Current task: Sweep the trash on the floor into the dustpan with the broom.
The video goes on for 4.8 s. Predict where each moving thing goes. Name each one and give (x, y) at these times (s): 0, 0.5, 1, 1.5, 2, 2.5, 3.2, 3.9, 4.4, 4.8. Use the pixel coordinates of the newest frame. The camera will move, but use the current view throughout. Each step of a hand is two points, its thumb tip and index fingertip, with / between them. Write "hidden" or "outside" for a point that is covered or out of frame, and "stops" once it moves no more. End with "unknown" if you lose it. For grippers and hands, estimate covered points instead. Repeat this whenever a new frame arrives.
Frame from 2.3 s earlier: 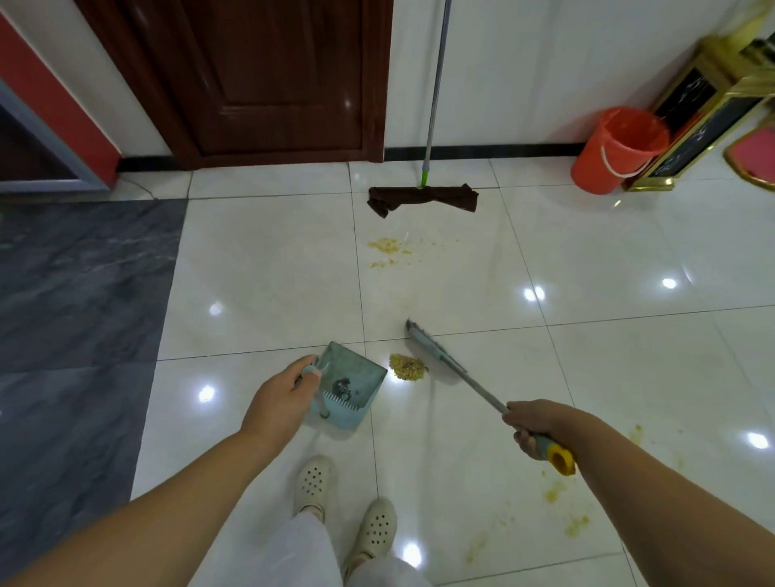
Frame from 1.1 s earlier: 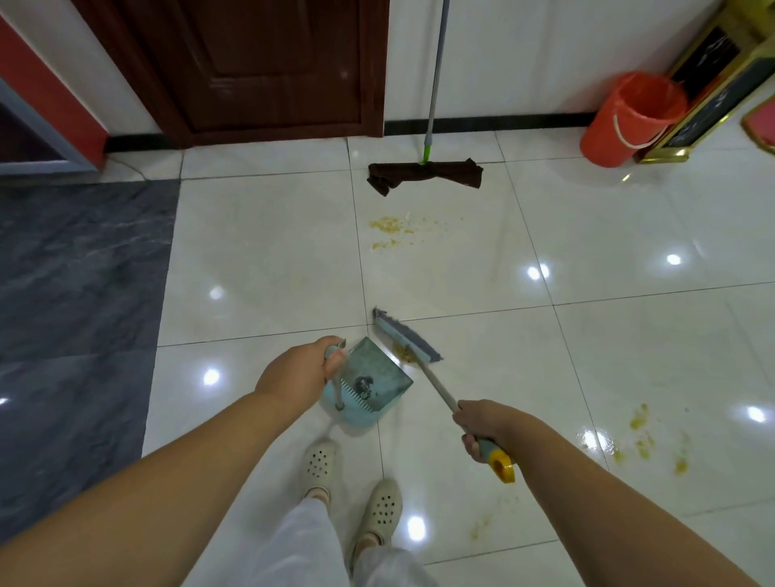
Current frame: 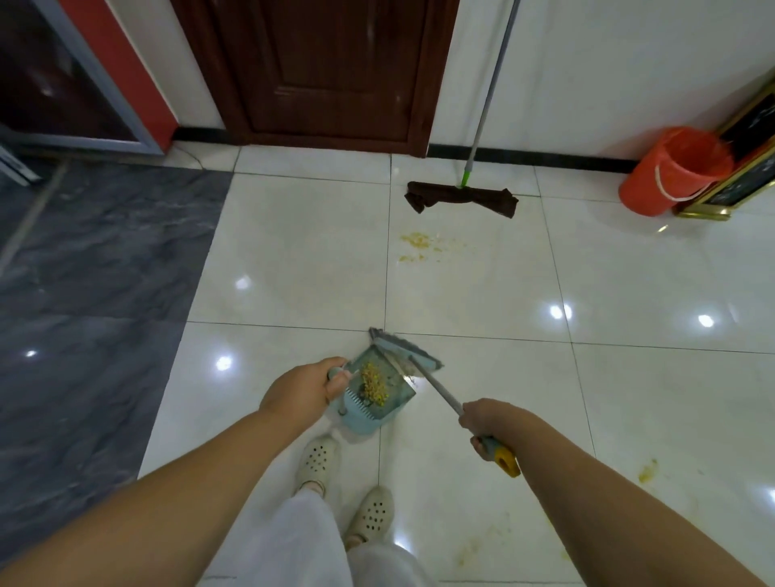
grey broom with yellow-tipped handle: (438, 387) (471, 424) (486, 416) (392, 441) (394, 425) (323, 445) (287, 429) (329, 389) (247, 420) (257, 413)
teal long-handled dustpan: (371, 391) (370, 401) (362, 400) (322, 397) (284, 402) (257, 405) (216, 403) (175, 397) (159, 400) (158, 404)
pile of yellow food scraps: (373, 384) (377, 394) (368, 394) (331, 394) (294, 397) (266, 403) (223, 400) (182, 390) (165, 394) (165, 400)
left hand: (342, 367)/(347, 358) (340, 370)/(344, 356) (343, 358)/(338, 352) (316, 350)/(313, 353) (276, 354)/(280, 351) (245, 354)/(244, 357) (196, 356)/(210, 349) (144, 356)/(163, 346) (140, 352)/(121, 361) (129, 356)/(121, 366)
right hand: (466, 421)/(465, 425) (511, 466)/(511, 470) (517, 461)/(519, 472) (417, 482)/(419, 493) (416, 468)/(417, 481) (345, 490)/(347, 496) (299, 470)/(301, 477) (333, 421)/(338, 433) (263, 453)/(264, 456) (262, 465)/(273, 448)

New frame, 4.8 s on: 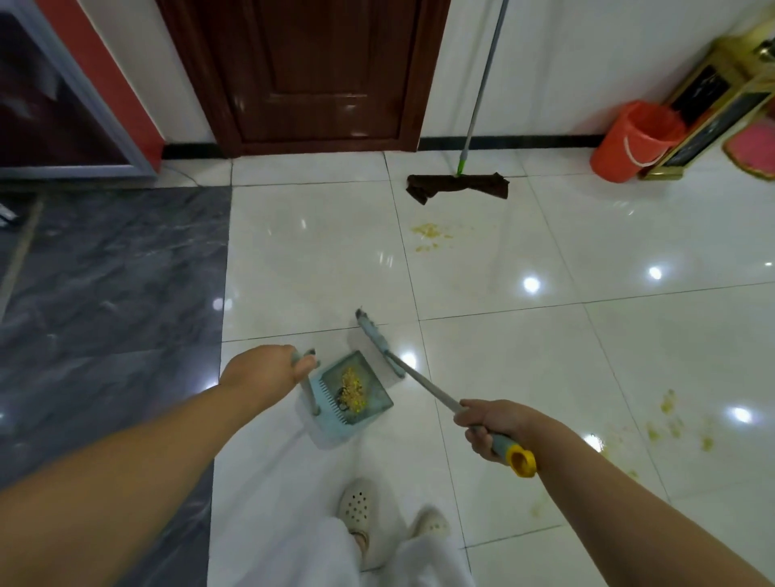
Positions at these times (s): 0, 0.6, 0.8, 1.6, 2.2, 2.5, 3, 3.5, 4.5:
grey broom with yellow-tipped handle: (431, 387) (400, 419) (402, 433) (409, 500) (250, 381) (215, 343) (274, 321) (302, 316) (232, 306)
teal long-handled dustpan: (346, 395) (336, 413) (332, 431) (236, 472) (118, 358) (101, 323) (155, 304) (210, 294) (152, 279)
pile of yellow food scraps: (352, 390) (343, 407) (338, 426) (245, 464) (127, 352) (109, 318) (164, 300) (219, 290) (158, 275)
left hand: (315, 355)/(296, 368) (295, 376)/(273, 388) (297, 399)/(272, 409) (186, 438)/(169, 453) (72, 329)/(71, 343) (53, 306)/(34, 322) (112, 272)/(109, 286) (172, 253)/(161, 268) (128, 247)/(119, 259)
right hand: (458, 428)/(453, 414) (425, 461)/(419, 444) (428, 483)/(425, 460) (425, 533)/(429, 547) (244, 399)/(238, 404) (210, 355)/(205, 356) (276, 344)/(273, 347) (298, 343)/(297, 352) (230, 335)/(229, 340)

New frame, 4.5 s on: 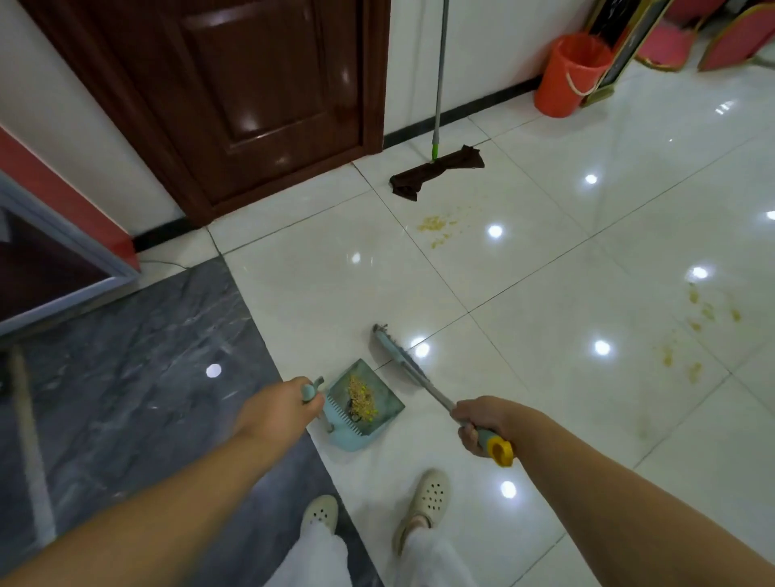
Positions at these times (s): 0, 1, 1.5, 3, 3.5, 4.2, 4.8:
grey broom with yellow-tipped handle: (434, 392) (340, 419) (374, 412) (719, 175) (731, 79) outside outside
teal long-handled dustpan: (358, 404) (283, 424) (288, 423) (640, 184) (662, 96) (719, 29) outside
pile of yellow food scraps: (361, 398) (287, 414) (293, 417) (645, 181) (665, 93) (722, 26) outside
left hand: (321, 384)/(308, 399) (252, 393)/(239, 401) (257, 379)/(242, 393) (617, 137)/(591, 161) (641, 45)/(619, 73) outside/(680, 14) outside
right hand: (452, 423)/(458, 428) (368, 450)/(372, 454) (392, 453)/(396, 462) (726, 198)/(737, 199) (737, 101)/(752, 97) outside outside

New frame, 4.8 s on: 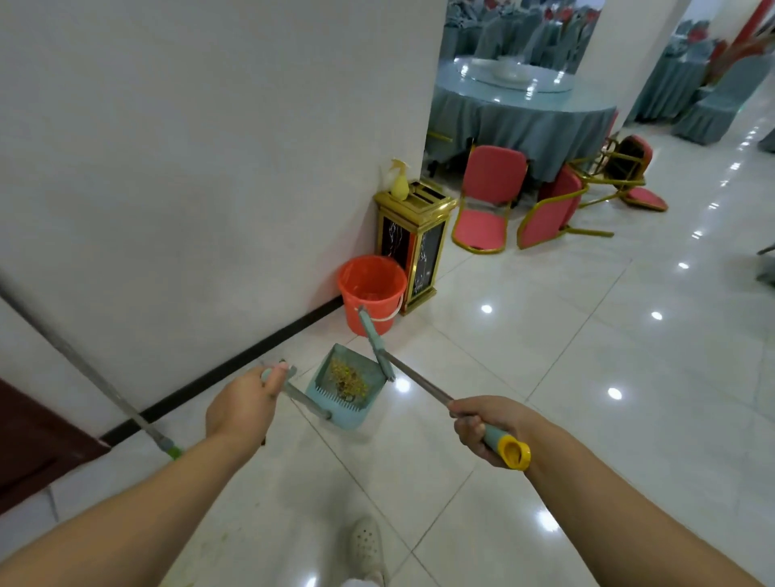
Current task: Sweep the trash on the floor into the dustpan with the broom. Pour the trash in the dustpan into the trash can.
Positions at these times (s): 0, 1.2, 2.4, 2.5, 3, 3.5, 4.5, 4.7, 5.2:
grey broom with yellow-tipped handle: (424, 384) (470, 199) (492, 202) (492, 201) (488, 195) (482, 197) (472, 206) (468, 210) (464, 216)
teal long-handled dustpan: (344, 386) (397, 202) (432, 215) (431, 215) (424, 218) (418, 209) (424, 230) (425, 239) (430, 241)
pile of yellow food scraps: (348, 380) (401, 201) (435, 226) (431, 227) (420, 229) hidden hidden hidden hidden
left hand: (275, 359)/(276, 384) (395, 204)/(377, 205) (439, 266)/(417, 264) (440, 267)/(416, 265) (416, 278)/(404, 275) (419, 271)/(401, 268) (396, 209)/(393, 242) (389, 215)/(391, 250) (386, 214)/(391, 246)
right hand: (447, 412)/(454, 416) (486, 216)/(484, 218) (509, 216)/(512, 217) (510, 214)/(512, 215) (505, 207)/(506, 209) (500, 208)/(500, 210) (491, 214)/(490, 216) (488, 219)/(487, 222) (482, 224)/(482, 226)

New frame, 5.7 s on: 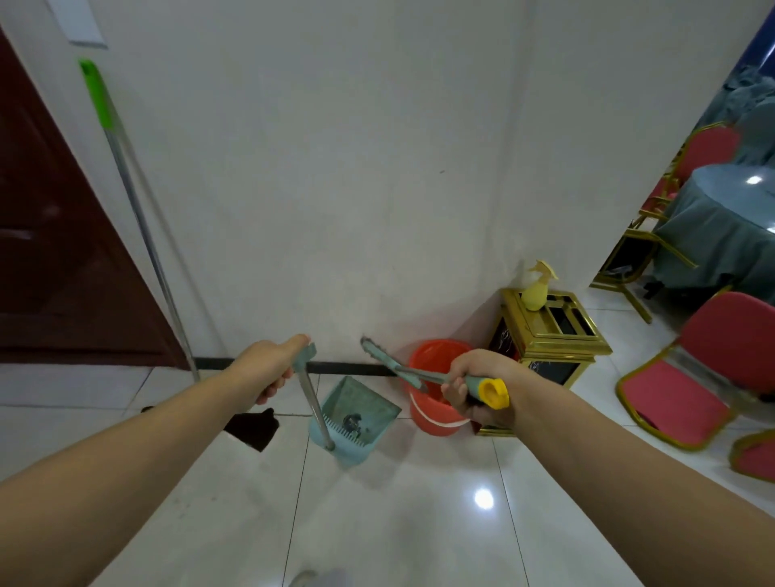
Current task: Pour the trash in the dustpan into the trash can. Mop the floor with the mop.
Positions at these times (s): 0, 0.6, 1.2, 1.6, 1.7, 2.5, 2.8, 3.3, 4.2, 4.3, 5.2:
grey broom with yellow-tipped handle: (430, 376) (403, 386) (418, 385) (430, 397) (430, 399) (438, 403) (488, 400) (598, 399) (639, 408) (639, 408) hidden
teal long-handled dustpan: (352, 420) (369, 429) (387, 412) (392, 416) (392, 415) (400, 408) (443, 405) (532, 410) (506, 512) stops
left hand: (309, 335)/(291, 375) (351, 388)/(359, 422) (414, 420)/(421, 441) (430, 423)/(433, 444) (432, 427)/(434, 445) (454, 436)/(453, 452) (500, 418)/(499, 440) (590, 412)/(601, 424) (620, 370)/(656, 397) (622, 361)/(657, 392) (265, 340)/(296, 344)
right hand: (452, 386)/(444, 386) (420, 394)/(413, 386) (429, 402)/(425, 402) (440, 413)/(438, 421) (435, 411)/(435, 420) (440, 413)/(436, 394) (487, 404)/(490, 393) (597, 397)/(592, 393) (658, 416)/(658, 406) (649, 418)/(644, 415) (366, 323)/(356, 321)

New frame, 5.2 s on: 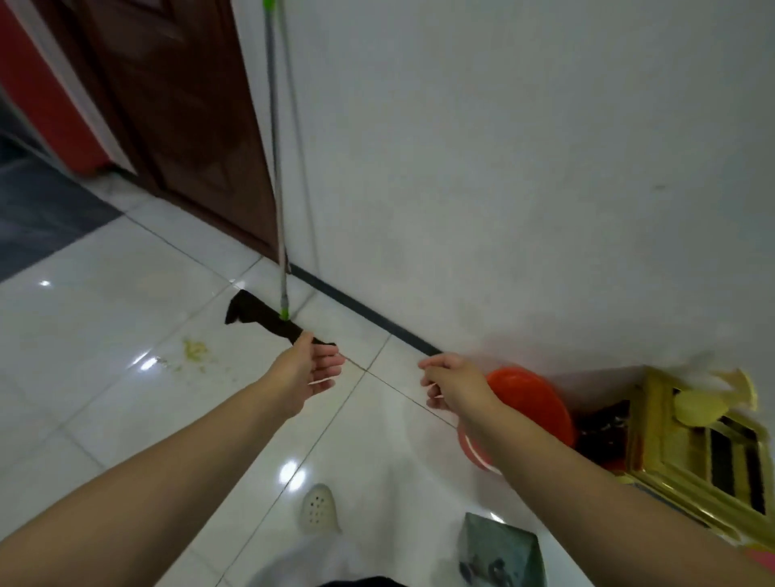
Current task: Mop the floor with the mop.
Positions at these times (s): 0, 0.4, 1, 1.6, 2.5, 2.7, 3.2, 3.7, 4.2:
flat mop with green grip and brown cloth: (276, 169) (276, 169) (276, 169) (286, 110) (246, 99) (218, 101) (159, 172) (252, 308) (358, 388)
left hand: (309, 336)/(339, 356) (161, 261)/(196, 270) (163, 214)/(179, 212) (205, 150)/(216, 146) (113, 204)/(126, 205) (63, 249)/(77, 242) (9, 373)/(21, 365) (70, 433)/(87, 427) (257, 519)/(266, 524)
right hand: (429, 377)/(418, 370) (321, 269)/(307, 265) (260, 171)/(250, 171) (260, 98)/(270, 94) (208, 81)/(214, 90) (168, 86)/(176, 96) (57, 185)/(65, 193) (159, 360)/(168, 364) (306, 475)/(304, 472)

